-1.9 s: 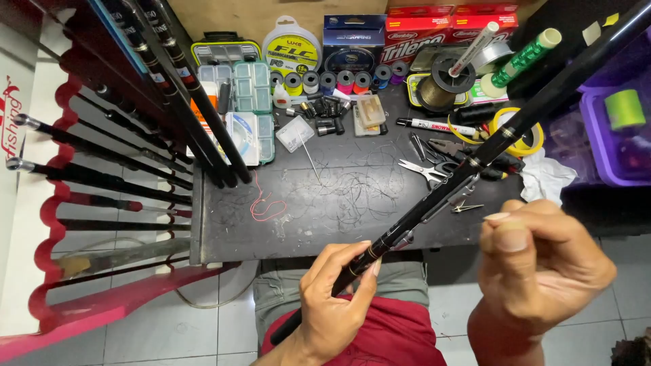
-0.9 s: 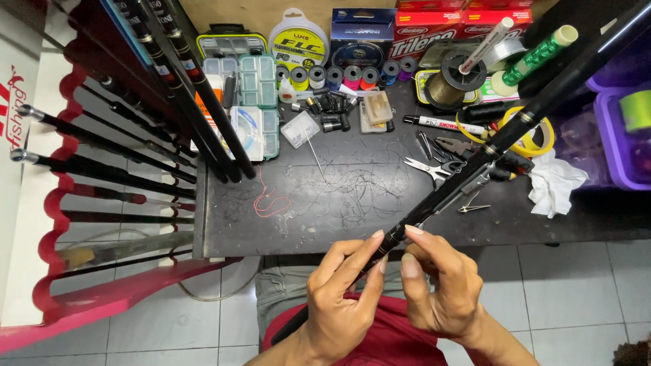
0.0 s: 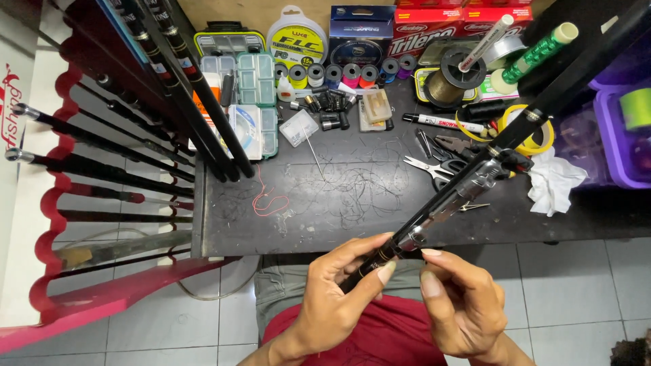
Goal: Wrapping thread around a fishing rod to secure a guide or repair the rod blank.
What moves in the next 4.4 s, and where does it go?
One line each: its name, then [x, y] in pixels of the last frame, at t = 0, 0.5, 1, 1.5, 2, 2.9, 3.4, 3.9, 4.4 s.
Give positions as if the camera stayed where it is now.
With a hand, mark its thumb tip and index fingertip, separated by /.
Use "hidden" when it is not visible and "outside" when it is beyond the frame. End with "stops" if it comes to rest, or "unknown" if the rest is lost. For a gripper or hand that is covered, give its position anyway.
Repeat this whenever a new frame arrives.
black fishing rod with metal reel seat: [466, 178] [467, 172] [471, 177] [472, 180] [476, 184] [486, 182] [488, 184] [489, 183] [500, 189]
left hand: [389, 270]/[395, 237] [393, 264]/[393, 234] [395, 270]/[396, 240] [394, 259]/[395, 243] [391, 262]/[398, 253] [404, 259]/[410, 256] [405, 253]/[415, 259] [393, 246]/[408, 233] [405, 270]/[400, 240]
right hand: [430, 279]/[435, 253] [436, 292]/[439, 268] [446, 278]/[453, 255] [445, 284]/[457, 255] [414, 272]/[408, 230] [419, 261]/[410, 237] [419, 257]/[412, 236] [420, 250]/[418, 233] [423, 251]/[423, 230]

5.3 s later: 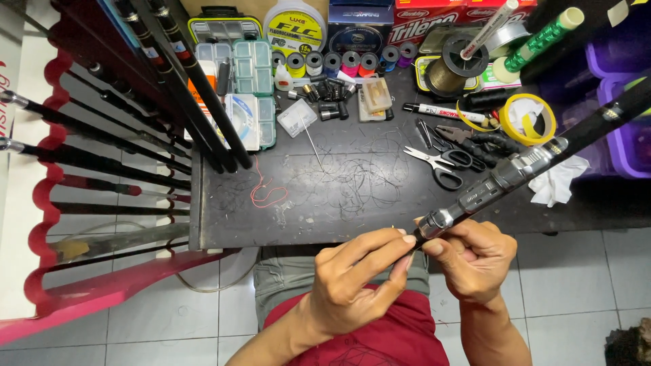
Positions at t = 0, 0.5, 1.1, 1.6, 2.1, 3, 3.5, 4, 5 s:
black fishing rod with metal reel seat: [509, 178] [509, 178] [511, 181] [495, 176] [490, 172] [501, 174] [499, 173] [505, 180] [502, 186]
left hand: [405, 253]/[411, 241] [406, 253]/[410, 241] [412, 268]/[414, 236] [405, 254]/[405, 231] [405, 255]/[403, 230] [409, 263]/[411, 233] [410, 260]/[410, 231] [412, 270]/[416, 242] [410, 262]/[414, 250]
right hand: [425, 242]/[425, 220] [425, 242]/[425, 221] [430, 249]/[426, 222] [435, 268]/[430, 261] [436, 258]/[431, 257] [439, 260]/[432, 258] [440, 263]/[433, 261] [445, 260]/[440, 253] [430, 268]/[427, 231]

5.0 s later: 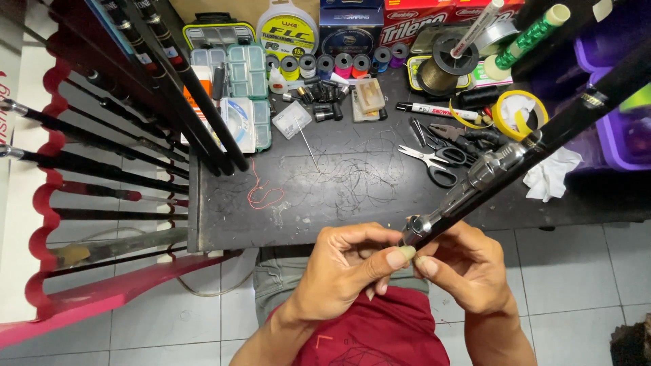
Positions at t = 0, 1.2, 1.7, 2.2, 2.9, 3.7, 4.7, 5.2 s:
black fishing rod with metal reel seat: [488, 179] [498, 178] [483, 167] [480, 164] [454, 152] stops
left hand: [400, 256]/[404, 245] [402, 247]/[414, 236] [409, 262]/[396, 226] [391, 232]/[395, 223] [377, 230]/[379, 222] [376, 228]/[377, 219] [381, 235]/[381, 228] [382, 236]/[384, 229]
right hand: [422, 262]/[418, 226] [424, 247]/[424, 210] [423, 232]/[422, 200] [417, 227]/[420, 206] [430, 231]/[423, 209] [421, 240]/[423, 238] [411, 255]/[407, 246] [432, 244]/[427, 237]

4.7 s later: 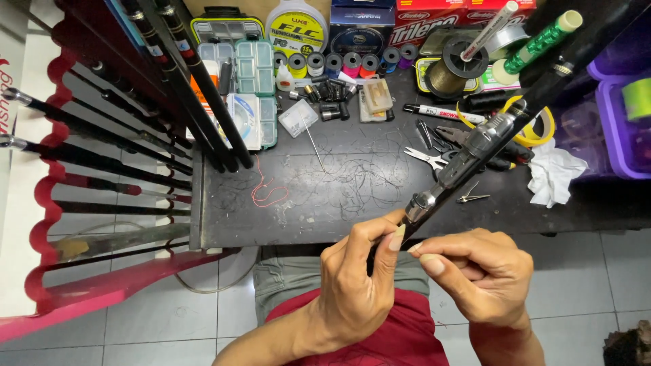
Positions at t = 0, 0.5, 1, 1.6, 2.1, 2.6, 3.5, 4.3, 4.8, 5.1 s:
left hand: [395, 238]/[393, 231] [396, 240]/[397, 233] [394, 241]/[397, 234] [389, 240]/[387, 236] [390, 232]/[388, 224] [391, 228]/[389, 223] [390, 228]/[389, 223] [393, 223]/[391, 223] stops
right hand: [423, 259]/[417, 250] [443, 248]/[437, 242] [442, 250]/[437, 242] [436, 254]/[433, 247] [432, 256]/[430, 250] [435, 251]/[434, 243] [430, 256]/[431, 244] [424, 248]/[434, 247] stops

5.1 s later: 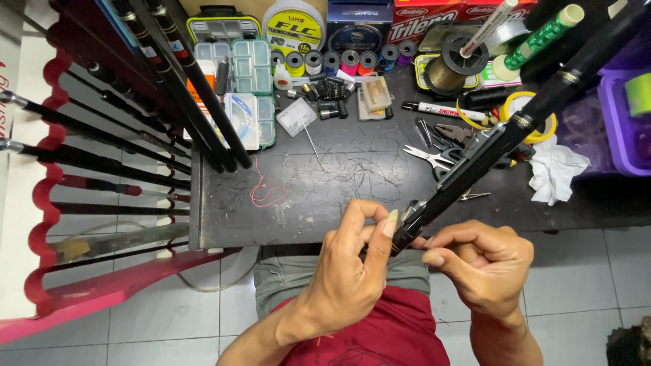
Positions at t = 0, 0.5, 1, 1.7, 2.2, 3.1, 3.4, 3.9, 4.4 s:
black fishing rod with metal reel seat: [470, 169] [469, 169] [476, 178] [489, 172] [462, 159] [446, 154] [448, 160] [451, 160] [442, 150]
left hand: [390, 225]/[386, 231] [391, 220]/[386, 229] [397, 226]/[393, 236] [388, 252]/[373, 229] [374, 240]/[375, 221] [379, 248]/[371, 215] [377, 257]/[374, 221] [390, 258]/[380, 221] [389, 244]/[376, 215]
right hand: [424, 251]/[432, 246] [420, 244]/[433, 224] [414, 244]/[416, 204] [409, 224]/[424, 188] [412, 234]/[416, 198] [446, 246]/[441, 249] stops

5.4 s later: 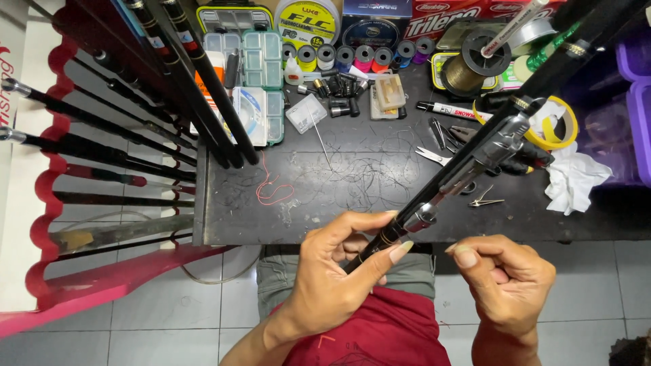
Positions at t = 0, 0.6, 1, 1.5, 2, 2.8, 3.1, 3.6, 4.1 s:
black fishing rod with metal reel seat: [469, 158] [474, 162] [472, 164] [477, 167] [495, 181] [483, 172] [481, 171] [486, 168] [488, 171]
left hand: [403, 252]/[398, 219] [401, 256]/[409, 229] [397, 254]/[415, 230] [394, 258]/[417, 232] [410, 265]/[411, 236] [408, 264]/[397, 251] [405, 258]/[409, 239] [397, 253]/[406, 226] [399, 255]/[408, 228]
right hand: [458, 249]/[452, 251] [457, 248]/[451, 250] [453, 253]/[448, 256] [452, 255]/[448, 257] [446, 256]/[441, 258] [461, 254]/[455, 256] [464, 256]/[456, 259] [468, 262]/[462, 264] [466, 263]/[461, 264]

